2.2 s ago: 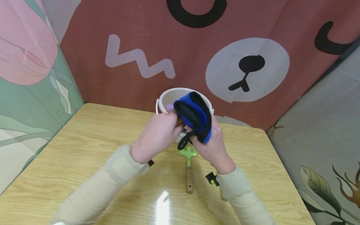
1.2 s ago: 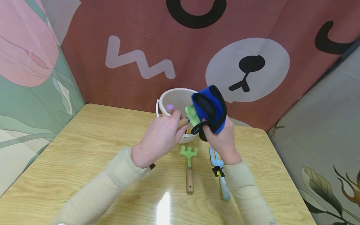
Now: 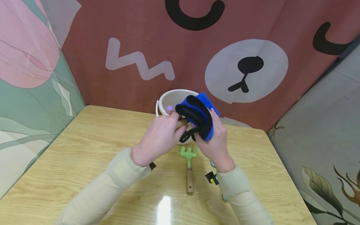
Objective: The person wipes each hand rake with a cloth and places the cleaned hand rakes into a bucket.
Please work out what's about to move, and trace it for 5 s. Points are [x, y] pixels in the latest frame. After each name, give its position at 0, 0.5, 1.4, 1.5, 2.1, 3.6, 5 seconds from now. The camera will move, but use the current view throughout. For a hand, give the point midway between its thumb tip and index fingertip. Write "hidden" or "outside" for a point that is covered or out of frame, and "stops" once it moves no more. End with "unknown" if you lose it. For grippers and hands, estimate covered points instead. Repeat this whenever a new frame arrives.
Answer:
blue cloth with black trim: [199, 116] [197, 117] [206, 111] [211, 111] [213, 110] [226, 108] [218, 114]
right hand: [198, 117] [194, 121] [206, 114] [209, 114] [212, 114] [223, 116] [227, 109]

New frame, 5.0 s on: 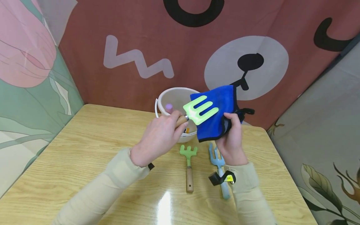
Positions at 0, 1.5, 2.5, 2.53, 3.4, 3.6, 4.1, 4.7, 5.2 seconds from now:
blue cloth with black trim: [218, 112] [199, 127] [208, 121] [208, 121] [221, 110] [219, 111] [202, 126] [197, 128] [199, 128]
right hand: [227, 107] [205, 115] [216, 112] [217, 112] [227, 108] [225, 109] [210, 114] [204, 118] [209, 116]

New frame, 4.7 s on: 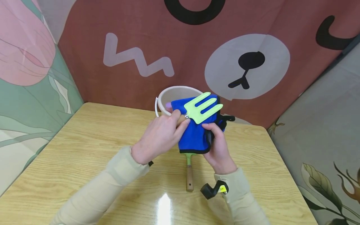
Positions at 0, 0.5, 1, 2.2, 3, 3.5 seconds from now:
blue cloth with black trim: [197, 127] [200, 127] [207, 123] [223, 113] [228, 114] [228, 114]
green three-prong fork with wooden handle: [187, 116] [186, 117] [185, 117] [180, 113] [173, 100] [172, 91]
left hand: [185, 123] [184, 124] [181, 126] [175, 123] [168, 108] [166, 97]
right hand: [205, 117] [210, 115] [216, 112] [233, 108] [237, 108] [238, 109]

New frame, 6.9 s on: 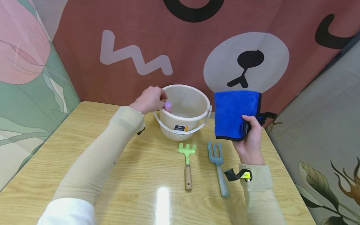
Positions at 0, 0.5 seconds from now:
left hand: [167, 101] [168, 91]

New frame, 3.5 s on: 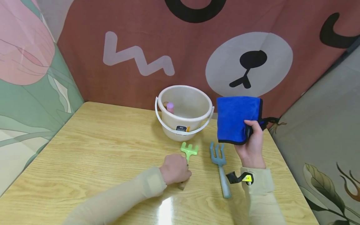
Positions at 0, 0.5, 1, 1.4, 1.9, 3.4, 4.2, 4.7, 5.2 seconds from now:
blue cloth with black trim: [238, 119] [238, 119] [239, 119] [241, 118] [242, 116] [201, 119] [196, 121] [196, 119] [199, 117]
small green rake with wooden handle: [186, 163] [183, 160] [185, 153] [189, 146] [187, 132] [179, 128] [179, 128] [181, 127] [181, 124]
left hand: [186, 174] [182, 166] [184, 155] [186, 148] [183, 138] [184, 126] [183, 129] [183, 130] [183, 125]
right hand: [249, 115] [249, 114] [249, 114] [251, 113] [252, 111] [196, 123] [194, 124] [197, 121] [202, 124]

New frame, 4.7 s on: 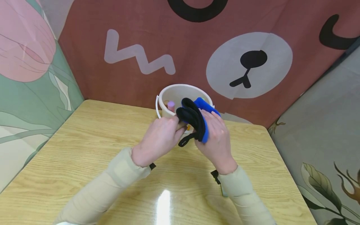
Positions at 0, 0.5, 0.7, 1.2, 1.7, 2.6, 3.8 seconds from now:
blue cloth with black trim: [197, 117] [200, 116] [200, 115] [195, 114] [195, 111] [197, 110] [209, 110]
small green rake with wooden handle: [182, 125] [182, 122] [182, 121] [184, 116] [182, 116] [185, 117] [187, 114]
left hand: [184, 128] [184, 124] [184, 122] [183, 119] [183, 118] [186, 123] [183, 121]
right hand: [198, 119] [203, 122] [204, 121] [195, 120] [199, 115] [201, 112] [214, 117]

